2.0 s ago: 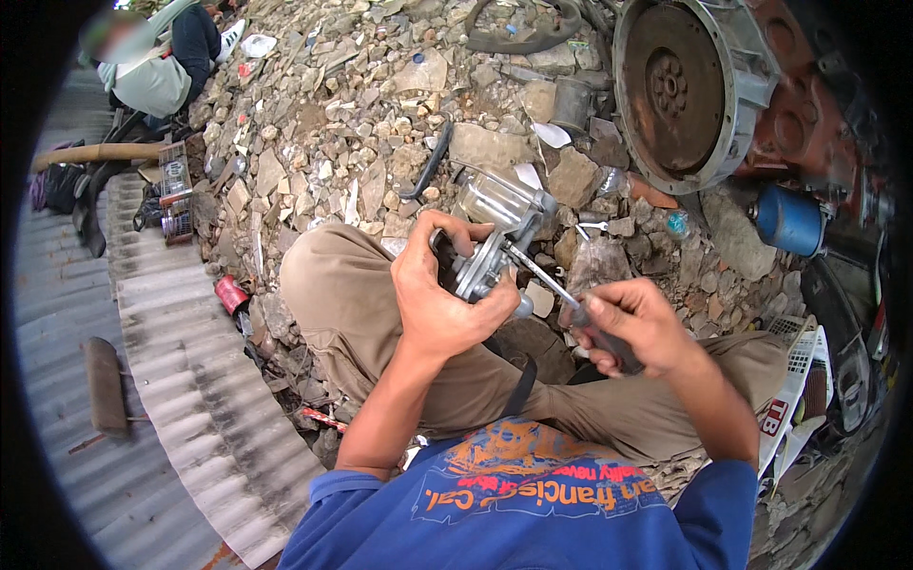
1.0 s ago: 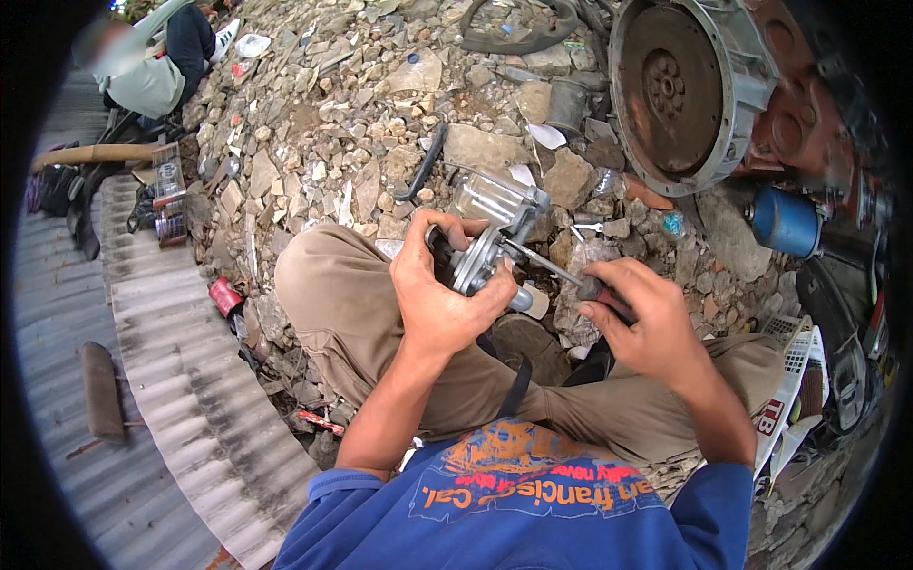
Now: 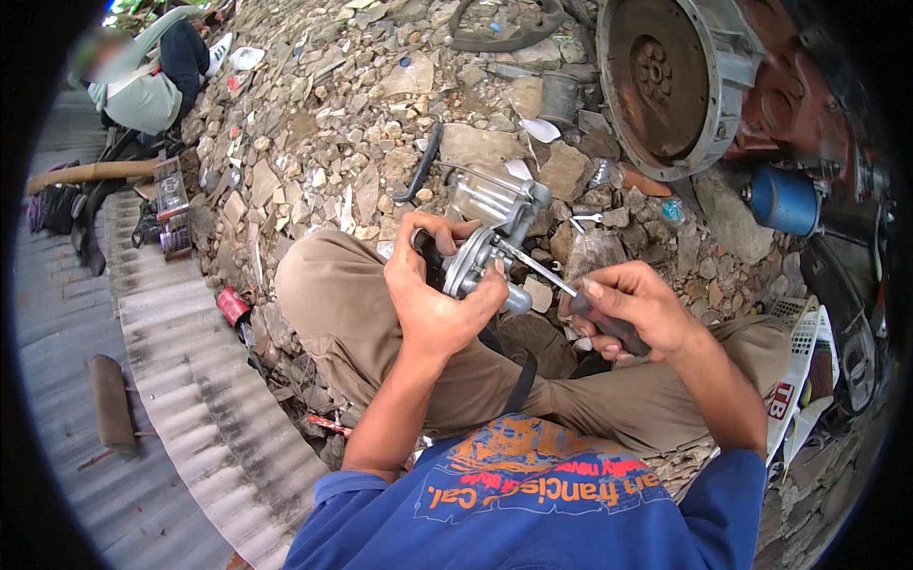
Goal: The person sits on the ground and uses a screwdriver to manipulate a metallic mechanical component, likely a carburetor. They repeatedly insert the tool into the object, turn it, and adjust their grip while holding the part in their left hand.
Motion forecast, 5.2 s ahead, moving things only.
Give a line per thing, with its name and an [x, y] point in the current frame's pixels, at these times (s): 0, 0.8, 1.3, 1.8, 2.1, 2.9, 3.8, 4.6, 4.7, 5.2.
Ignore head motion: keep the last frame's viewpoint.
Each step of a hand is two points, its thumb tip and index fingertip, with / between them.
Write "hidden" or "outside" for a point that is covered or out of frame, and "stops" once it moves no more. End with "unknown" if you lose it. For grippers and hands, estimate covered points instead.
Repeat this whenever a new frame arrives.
screwdriver with red and gray handle: [578, 296] [579, 280] [583, 283] [582, 281] [581, 280] [583, 298] [587, 288] [593, 245] [587, 237] [569, 256]
left hand: [494, 263]/[452, 243] [495, 255]/[455, 234] [496, 251]/[458, 232] [494, 252]/[456, 233] [493, 251]/[455, 234] [493, 276]/[459, 254] [507, 264]/[471, 244] [454, 235]/[446, 222] [450, 234]/[452, 217] [443, 228]/[445, 207]
right hand: [584, 292]/[569, 306] [578, 305]/[589, 269] [580, 308]/[596, 270] [580, 307]/[594, 267] [580, 307]/[593, 267] [580, 301]/[587, 316] [584, 313]/[593, 286] [626, 286]/[623, 233] [618, 288]/[621, 227] [612, 293]/[607, 250]

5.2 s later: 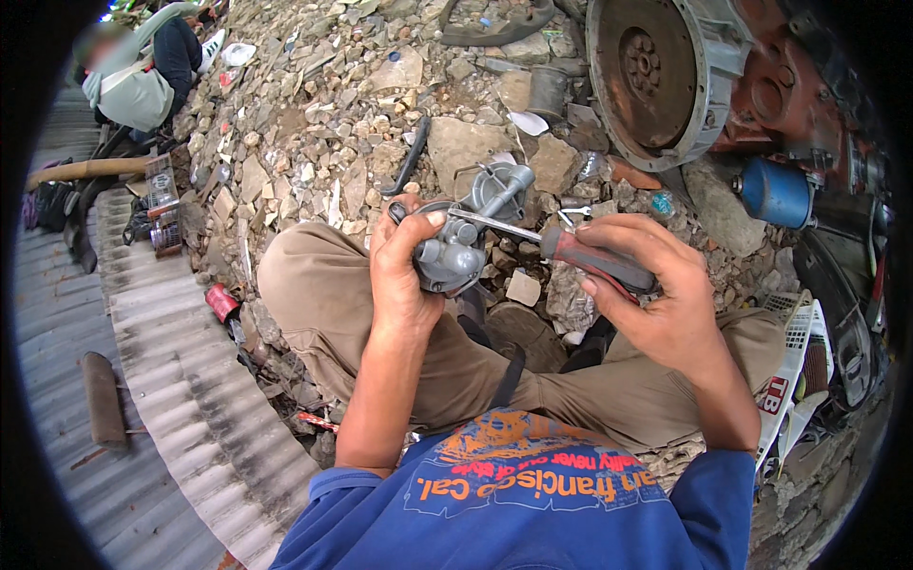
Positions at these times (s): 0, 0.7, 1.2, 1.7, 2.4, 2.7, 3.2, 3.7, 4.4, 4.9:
metal fuel pump with glass bowl: [464, 235] [466, 240] [464, 241] [439, 239] [432, 234] [444, 226] [455, 224] [457, 239] [462, 226] [474, 224]
screwdriver with red and gray handle: [549, 242] [569, 248] [571, 256] [550, 263] [541, 258] [559, 242] [556, 259] [545, 291] [568, 267] [573, 267]
left hand: [423, 216]/[426, 196] [445, 224]/[426, 214] [464, 234]/[429, 221] [448, 253]/[408, 237] [442, 246]/[400, 229] [456, 237]/[412, 221] [463, 241]/[425, 223] [460, 259]/[426, 241] [434, 221]/[412, 206] [468, 233]/[432, 214]
right hand: [595, 281]/[589, 235] [612, 277]/[602, 250] [614, 294]/[597, 269] [576, 281]/[562, 264] [582, 256]/[569, 270] [584, 273]/[597, 236] [573, 281]/[577, 256] [558, 305]/[551, 309] [586, 291]/[576, 239] [589, 295]/[579, 249]

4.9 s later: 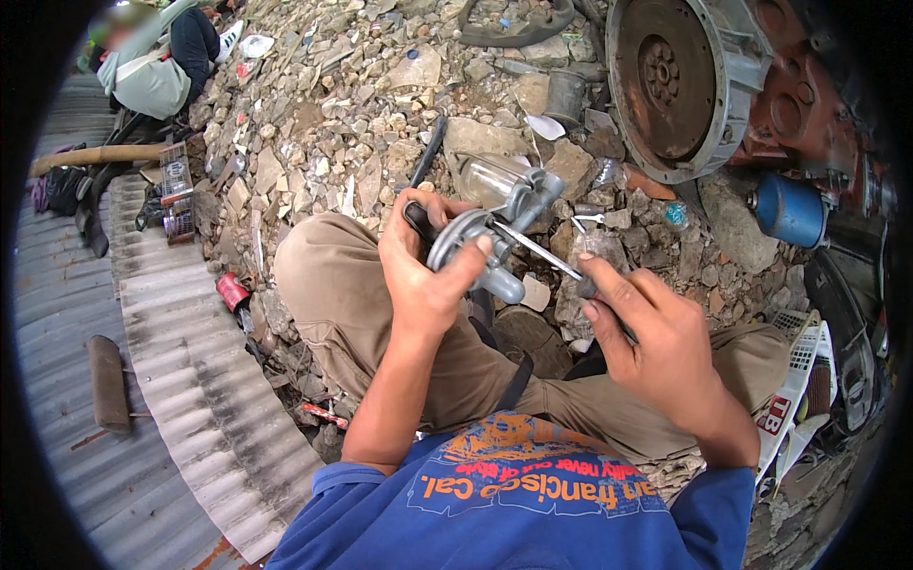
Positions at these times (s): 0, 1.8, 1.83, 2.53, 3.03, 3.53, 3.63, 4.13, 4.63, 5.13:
metal fuel pump with glass bowl: [485, 232] [539, 210] [546, 204] [630, 126] [628, 109] [630, 122] [638, 154] [631, 180] [634, 203] [601, 219]
screwdriver with red and gray handle: [582, 281] [632, 146] [634, 136] [763, 115] [746, 69] [758, 77] [763, 94] [748, 209] [737, 263] [698, 262]
left hand: [479, 242]/[444, 219] [467, 132]/[530, 162] [478, 130]/[535, 157] [563, 31]/[613, 80] [562, 37]/[598, 69] [589, 72]/[618, 83] [648, 169]/[631, 111] [664, 228]/[633, 119] [655, 252]/[637, 165] [620, 263]/[609, 184]
right hand: [597, 309]/[589, 263] [623, 163]/[617, 151] [624, 158]/[617, 148] [726, 123]/[726, 118] [726, 72]/[709, 82] [719, 93]/[729, 78] [723, 120]/[734, 94] [762, 259]/[776, 209] [757, 302]/[772, 266] [718, 318]/[731, 254]

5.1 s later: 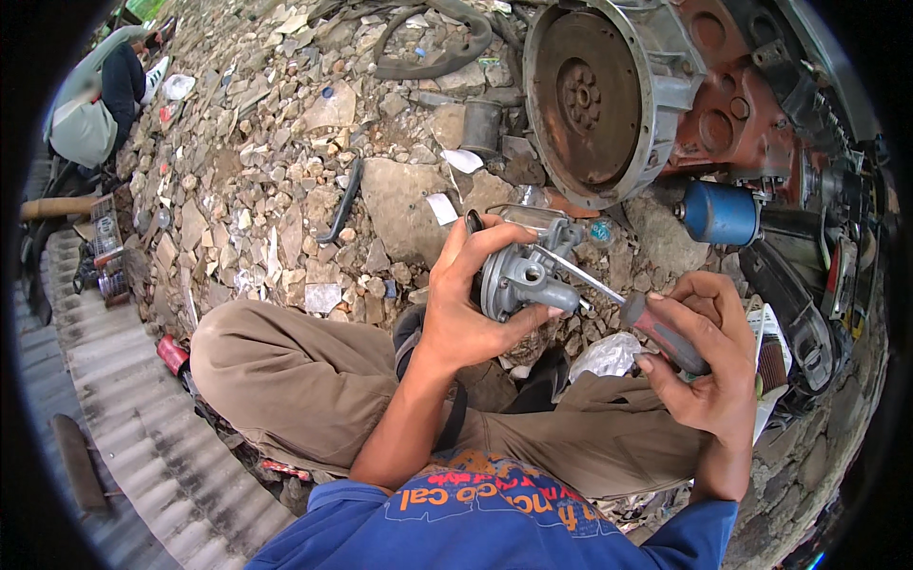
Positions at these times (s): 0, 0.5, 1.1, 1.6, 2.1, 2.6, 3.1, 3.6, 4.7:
metal fuel pump with glass bowl: [525, 271] [516, 274] [501, 270] [500, 269] [500, 268] [498, 266] [504, 270] [506, 267] [530, 290]
screwdriver with red and gray handle: [628, 305] [627, 289] [610, 264] [610, 258] [604, 253] [605, 250] [609, 260] [608, 256] [657, 283]
left hand: [549, 309]/[531, 236] [543, 310]/[519, 239] [532, 295]/[502, 229] [529, 293]/[497, 230] [527, 291]/[496, 229] [527, 289]/[500, 225] [531, 294]/[501, 231] [529, 291]/[502, 229] [545, 315]/[541, 253]
right hand: [653, 352]/[662, 296] [661, 326]/[682, 286] [670, 309]/[698, 256] [668, 293]/[687, 255] [659, 289]/[685, 242] [669, 285]/[688, 237] [672, 284]/[677, 257] [672, 292]/[686, 247] [701, 237]/[695, 235]

